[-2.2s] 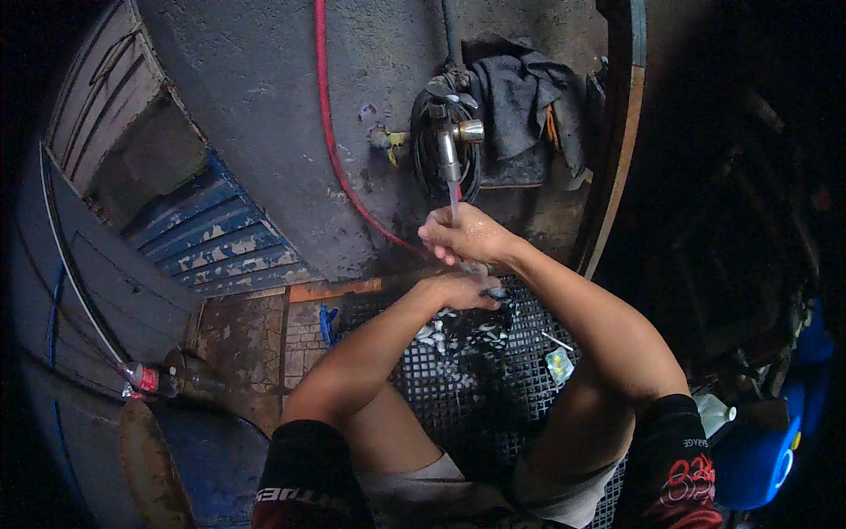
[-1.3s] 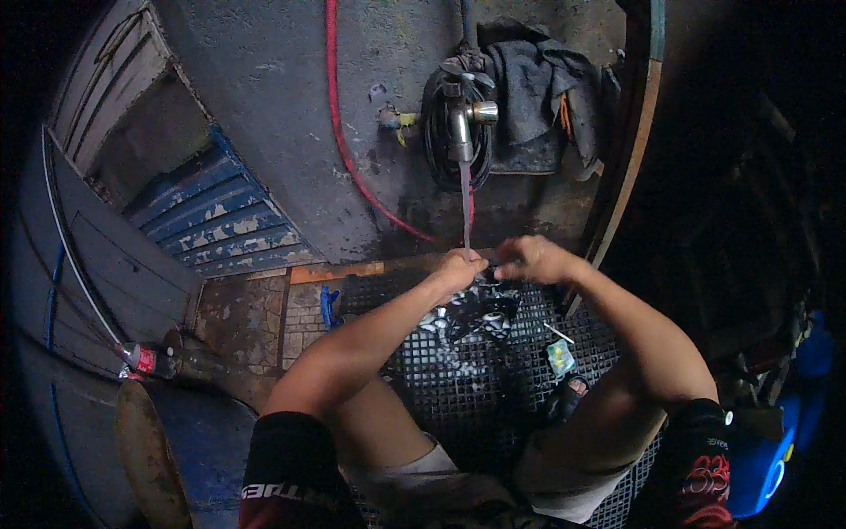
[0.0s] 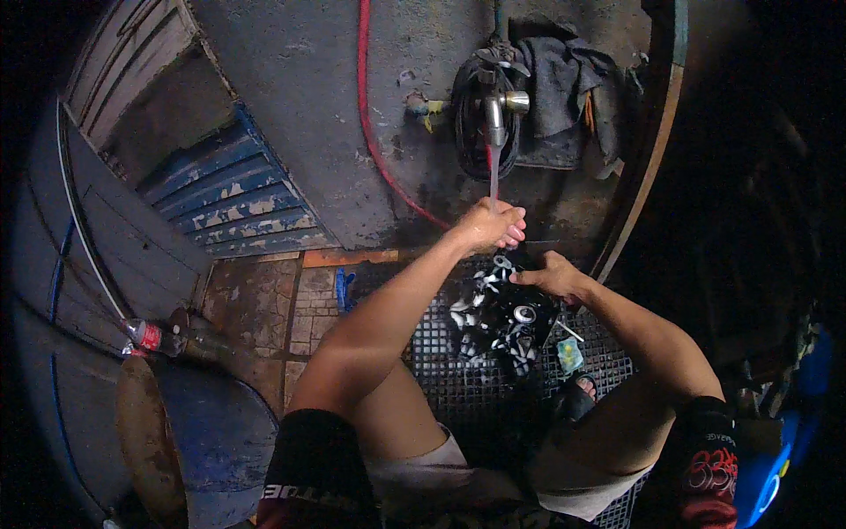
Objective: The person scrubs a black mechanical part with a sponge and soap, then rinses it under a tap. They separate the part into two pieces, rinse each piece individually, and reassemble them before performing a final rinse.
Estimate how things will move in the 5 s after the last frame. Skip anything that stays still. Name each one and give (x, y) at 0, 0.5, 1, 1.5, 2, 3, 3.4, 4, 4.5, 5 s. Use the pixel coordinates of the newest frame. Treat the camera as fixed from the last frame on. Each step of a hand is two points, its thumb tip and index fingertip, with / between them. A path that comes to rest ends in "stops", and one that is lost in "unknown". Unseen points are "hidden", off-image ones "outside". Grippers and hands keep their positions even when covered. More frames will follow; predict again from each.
black metal mechanical part: (506, 311) (511, 309) (501, 307) (489, 306) (503, 304) (500, 291) (498, 287) (488, 286) (501, 283) (511, 288)
left hand: (524, 208)/(522, 228) (521, 214)/(511, 233) (516, 216)/(512, 234) (503, 228)/(500, 241) (512, 240)/(510, 251) (519, 224)/(515, 247) (512, 227)/(507, 247) (501, 248)/(493, 261) (511, 229)/(511, 240) (528, 223)/(525, 241)
right hand: (513, 279)/(526, 269) (522, 275)/(535, 280) (512, 264)/(526, 270) (498, 267)/(512, 272) (519, 258)/(535, 269) (516, 230)/(516, 237) (512, 218)/(508, 224) (505, 214)/(506, 222) (516, 220)/(516, 227) (529, 225)/(525, 233)

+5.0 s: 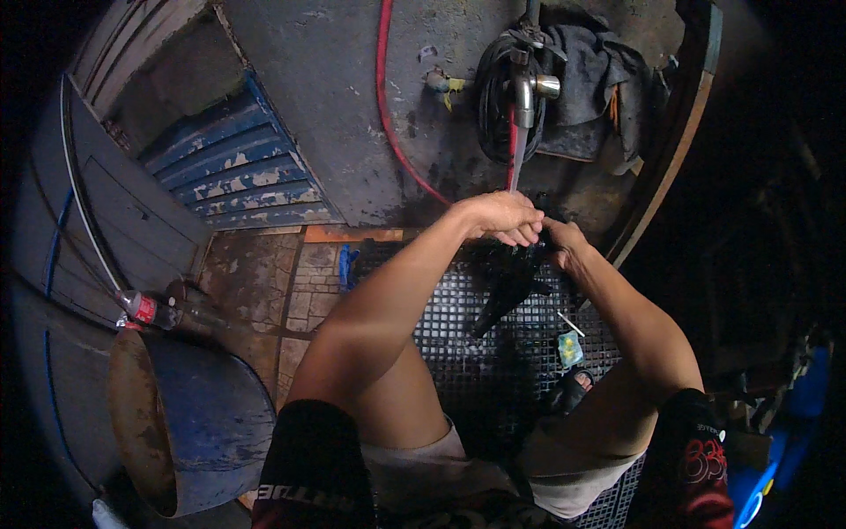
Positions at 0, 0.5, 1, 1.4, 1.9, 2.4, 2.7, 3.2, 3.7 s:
black metal mechanical part: (516, 278) (517, 280) (520, 278) (515, 281) (525, 281) (528, 273) (531, 272) (532, 276) (534, 267)
left hand: (540, 213)/(536, 231) (536, 227)/(531, 246) (533, 236)/(528, 254) (531, 241)/(527, 257) (536, 246)/(528, 261) (548, 218)/(543, 231) (552, 222)/(545, 237) (549, 232)/(541, 250) (546, 217)/(533, 231)
right hand: (538, 215)/(534, 223) (544, 219)/(541, 227) (543, 217)/(541, 225) (545, 217)/(547, 229) (549, 213)/(551, 225) (556, 220)/(557, 230) (556, 218)/(555, 227) (557, 218)/(555, 229) (560, 225)/(560, 232)

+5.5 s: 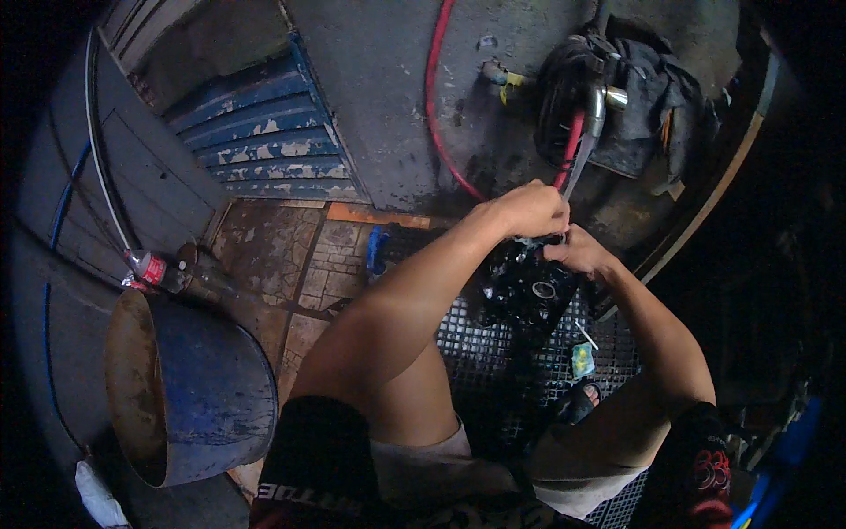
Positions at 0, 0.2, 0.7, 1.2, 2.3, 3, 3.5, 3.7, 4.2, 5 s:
black metal mechanical part: (526, 282) (532, 284) (548, 276) (563, 278) (533, 279) (590, 277) (560, 314) (547, 322) (535, 304) (509, 288)
left hand: (563, 226)/(561, 224) (564, 232)/(562, 229) (578, 217)/(574, 218) (581, 206)/(575, 207) (583, 140)/(566, 138) (512, 179)/(500, 170) (488, 280)/(532, 273) (488, 275)/(515, 264) (421, 209)/(461, 192) (341, 181)/(391, 178)
right hand: (544, 258)/(539, 242) (545, 263)/(541, 246) (565, 261)/(581, 248) (576, 248)/(584, 241) (537, 265)/(540, 242) (611, 281)/(613, 255) (628, 371)/(638, 321) (615, 403)/(629, 345) (598, 408)/(619, 342) (585, 398)/(608, 351)

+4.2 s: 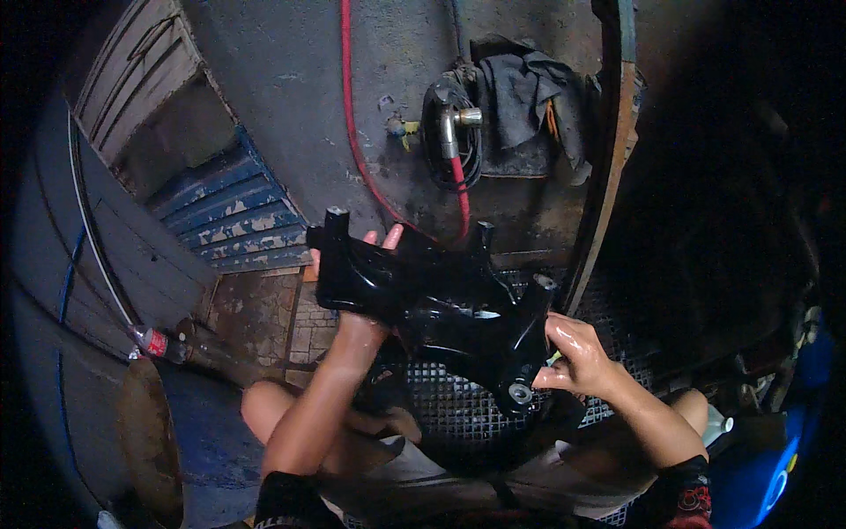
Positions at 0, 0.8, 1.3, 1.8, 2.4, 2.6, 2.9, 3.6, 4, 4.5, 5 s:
black metal mechanical part: (443, 307) (414, 298) (403, 292) (384, 281) (379, 276) (386, 271) (393, 276) (416, 265) (446, 278) (464, 290) (478, 296)
left hand: (344, 252)/(375, 233) (285, 243)/(321, 234) (278, 241)/(320, 228) (251, 243)/(307, 210) (250, 242)/(312, 208) (267, 234)/(318, 207) (319, 229)/(339, 213) (409, 219)/(386, 200) (442, 216)/(424, 201) (476, 230)/(448, 200) (488, 229)/(472, 214)
right hand: (529, 388)/(531, 323) (506, 380)/(524, 334) (497, 366)/(523, 327) (502, 359)/(484, 338) (503, 354)/(487, 333) (501, 355)/(490, 334) (499, 354)/(490, 328) (553, 215)/(558, 206) (441, 104)/(461, 84) (458, 91)/(463, 83) (465, 90)/(467, 86)

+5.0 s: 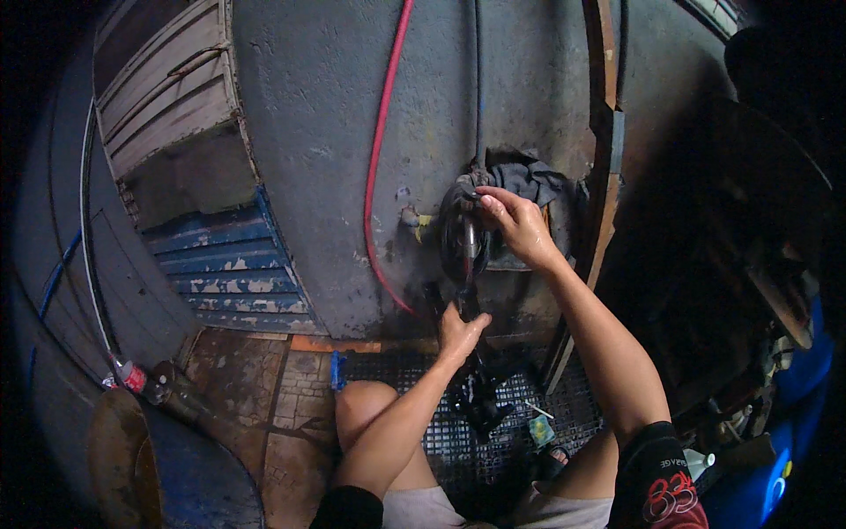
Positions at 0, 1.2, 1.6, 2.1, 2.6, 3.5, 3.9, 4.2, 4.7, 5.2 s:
black metal mechanical part: (473, 373) (447, 391) (446, 402) (443, 380) (439, 365) (465, 358) (461, 363) (444, 361) (437, 361) (434, 365)
left hand: (484, 315)/(469, 301) (443, 355)/(442, 346) (455, 361)/(452, 352) (438, 335)/(437, 326) (428, 324)/(423, 315) (454, 294)/(448, 292) (440, 289)/(432, 287) (431, 287)/(419, 287) (428, 284)/(415, 292) (427, 284)/(410, 290)
right hand: (485, 199)/(482, 193) (443, 319)/(454, 326) (445, 306)/(468, 316) (448, 336)/(444, 339) (448, 343)/(458, 347) (462, 335)/(454, 324) (463, 352)/(461, 326) (450, 348)/(449, 320) (461, 349)/(451, 321) (461, 348)/(452, 326)

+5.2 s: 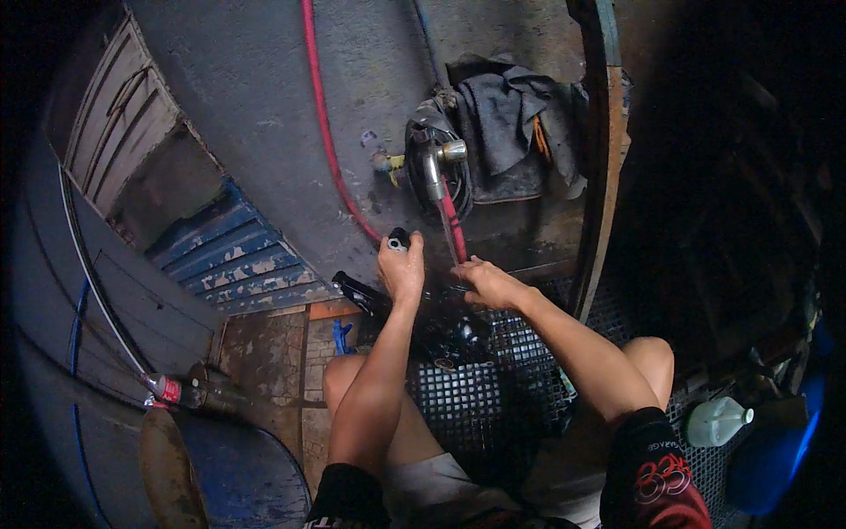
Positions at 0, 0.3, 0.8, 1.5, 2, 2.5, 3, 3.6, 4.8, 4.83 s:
black metal mechanical part: (439, 321) (444, 336) (444, 332) (447, 332) (456, 312) (430, 312) (437, 324) (436, 312) (463, 372) (464, 374)
left hand: (416, 233)/(401, 242) (425, 240)/(410, 250) (427, 238)/(414, 250) (432, 241)/(417, 250) (438, 240)/(427, 242) (402, 239)/(392, 246) (392, 254)/(387, 256) (400, 255)/(392, 260) (468, 333)/(461, 332) (464, 336)/(457, 335)
right hand: (468, 298)/(455, 274) (477, 300)/(462, 279) (476, 300)/(462, 280) (481, 300)/(465, 280) (491, 296)/(479, 262) (470, 309)/(481, 283) (504, 348)/(495, 320) (495, 360)/(485, 325) (578, 281)/(572, 290) (583, 296)/(577, 306)

